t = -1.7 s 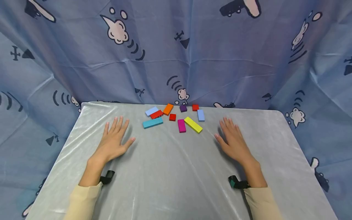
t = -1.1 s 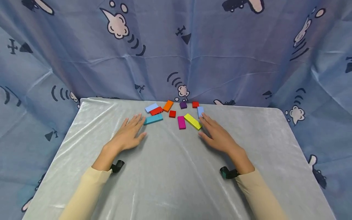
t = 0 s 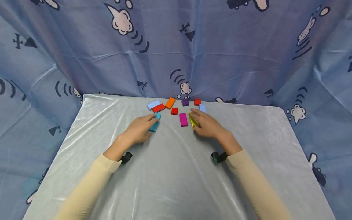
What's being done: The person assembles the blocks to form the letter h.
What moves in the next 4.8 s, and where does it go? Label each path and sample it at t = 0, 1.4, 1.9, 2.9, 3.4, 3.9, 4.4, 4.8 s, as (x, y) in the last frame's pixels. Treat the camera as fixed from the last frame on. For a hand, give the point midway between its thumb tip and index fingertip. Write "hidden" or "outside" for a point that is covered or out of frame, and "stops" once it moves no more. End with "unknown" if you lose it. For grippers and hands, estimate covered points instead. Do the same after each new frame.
long cyan block: (155, 122) (154, 128) (153, 132) (151, 146) (152, 158) (154, 164) stops
long yellow block: (193, 121) (191, 122) (191, 122) (188, 126) (180, 128) (168, 131) (160, 137) (160, 138)
left hand: (161, 126) (164, 127) (162, 132) (160, 146) (161, 158) (163, 164) (163, 167) (163, 167)
right hand: (197, 120) (194, 124) (194, 123) (193, 126) (184, 129) (172, 132) (164, 137) (164, 139)

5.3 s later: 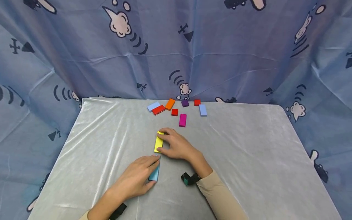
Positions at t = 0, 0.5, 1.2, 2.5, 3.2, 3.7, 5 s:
left hand: (164, 171) (164, 172) (163, 175) (164, 167) (165, 162) stops
right hand: (163, 142) (163, 144) (162, 147) (162, 146) (168, 137) (172, 133) (182, 121)

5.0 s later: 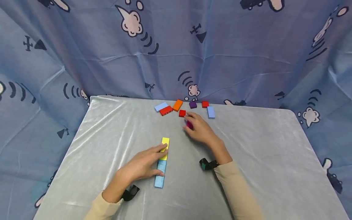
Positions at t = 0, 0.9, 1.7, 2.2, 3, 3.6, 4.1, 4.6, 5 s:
magenta block: (189, 124) (187, 124) (168, 129) (167, 131) stops
right hand: (190, 122) (190, 124) (172, 129) (171, 131) (171, 132) (171, 132) (171, 132) (171, 127) (172, 121)

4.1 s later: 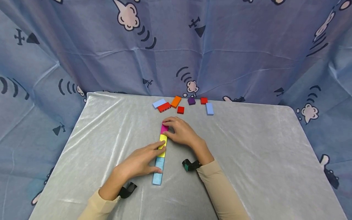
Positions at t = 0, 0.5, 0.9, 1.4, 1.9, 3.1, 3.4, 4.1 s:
red rectangular block: (164, 107) (164, 107) (164, 107) (163, 107) (163, 107) (167, 114) stops
right hand: (169, 129) (169, 124) (170, 118) (169, 109) (168, 107) (172, 115) (171, 116) (170, 118)

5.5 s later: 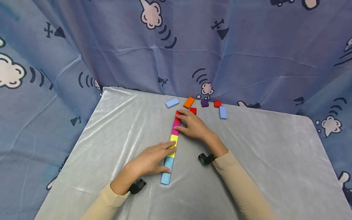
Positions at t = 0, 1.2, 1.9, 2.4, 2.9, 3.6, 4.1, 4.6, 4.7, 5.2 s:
pale blue block: (172, 103) (172, 103) (171, 103) (171, 105) (171, 105) (173, 111) (185, 123) (191, 140) (192, 144) (195, 162)
right hand: (181, 122) (179, 113) (175, 105) (173, 106) (173, 105) (177, 110) (189, 123) (194, 140) (195, 144) (198, 162)

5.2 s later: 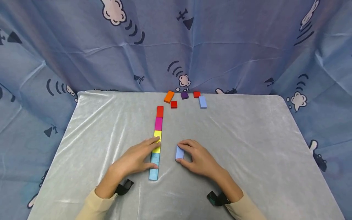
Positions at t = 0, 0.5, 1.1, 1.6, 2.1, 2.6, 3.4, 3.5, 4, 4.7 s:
pale blue block: (180, 153) (184, 160) (187, 164) (190, 166) (191, 168) stops
right hand: (183, 153) (187, 160) (190, 163) (193, 166) unknown

